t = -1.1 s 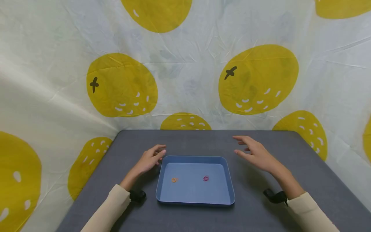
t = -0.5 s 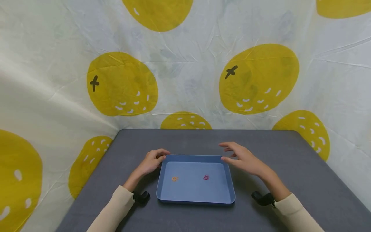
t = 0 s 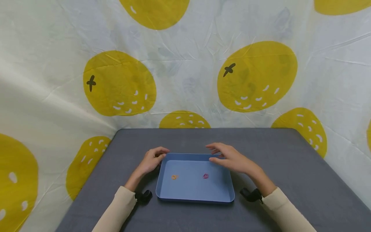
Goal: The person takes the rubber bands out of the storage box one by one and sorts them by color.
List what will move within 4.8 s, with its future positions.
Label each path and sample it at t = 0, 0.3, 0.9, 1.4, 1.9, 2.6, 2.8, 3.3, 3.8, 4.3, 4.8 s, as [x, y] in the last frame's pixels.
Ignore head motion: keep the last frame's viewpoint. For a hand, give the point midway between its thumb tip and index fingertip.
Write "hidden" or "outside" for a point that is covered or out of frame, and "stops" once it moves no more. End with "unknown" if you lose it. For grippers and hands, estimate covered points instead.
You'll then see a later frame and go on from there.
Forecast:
right hand: [211, 154] [203, 155] [195, 157] [191, 159] [183, 164] [179, 174] [179, 175] [179, 178] [180, 176] [180, 173] [180, 170]

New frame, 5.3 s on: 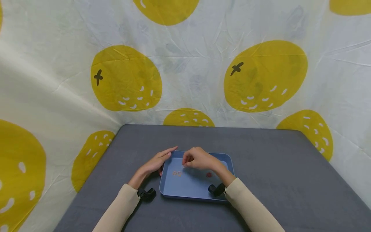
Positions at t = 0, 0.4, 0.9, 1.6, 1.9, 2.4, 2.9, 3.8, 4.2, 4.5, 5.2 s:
orange rubber band: [183, 167] [192, 163] [207, 158] [225, 154] [230, 154] [236, 152] [242, 153] [247, 158] stops
right hand: [188, 166] [196, 163] [212, 159] [230, 155] [235, 154] [242, 153] [248, 154] [253, 158] stops

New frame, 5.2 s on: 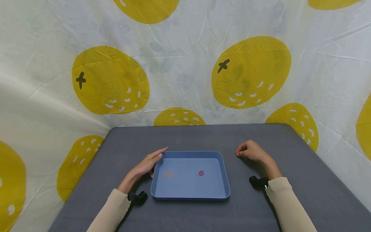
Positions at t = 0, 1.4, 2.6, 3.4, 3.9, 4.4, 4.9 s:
right hand: [241, 155] [238, 149] [234, 149] [233, 150] [232, 149] [229, 150] [222, 152]

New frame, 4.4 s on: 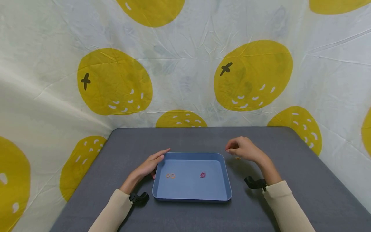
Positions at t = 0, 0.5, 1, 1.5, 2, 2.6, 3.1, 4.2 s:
right hand: [231, 152] [224, 154] [213, 158] [198, 160] [183, 164] [173, 172] [170, 176] [171, 176]

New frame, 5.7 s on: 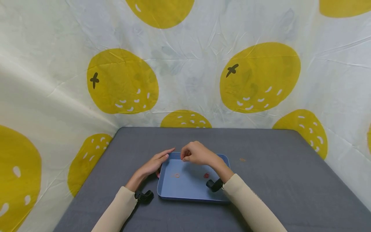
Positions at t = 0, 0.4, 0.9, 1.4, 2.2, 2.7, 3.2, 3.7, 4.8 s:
orange rubber band: [183, 161] [191, 158] [202, 155] [213, 155] [230, 152] [241, 152] [248, 155] [249, 160] [250, 160]
right hand: [185, 161] [195, 159] [205, 155] [217, 154] [235, 152] [246, 151] [253, 155] [254, 160] [254, 161]

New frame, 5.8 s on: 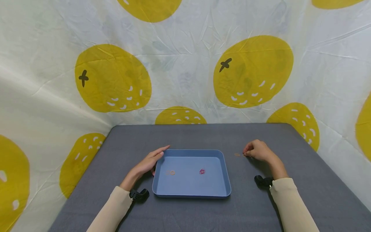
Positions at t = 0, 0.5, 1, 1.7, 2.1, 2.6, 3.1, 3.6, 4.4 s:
right hand: [249, 155] [249, 155] [248, 152] [243, 146] [238, 145] [228, 148] [215, 151] [202, 152] [178, 159]

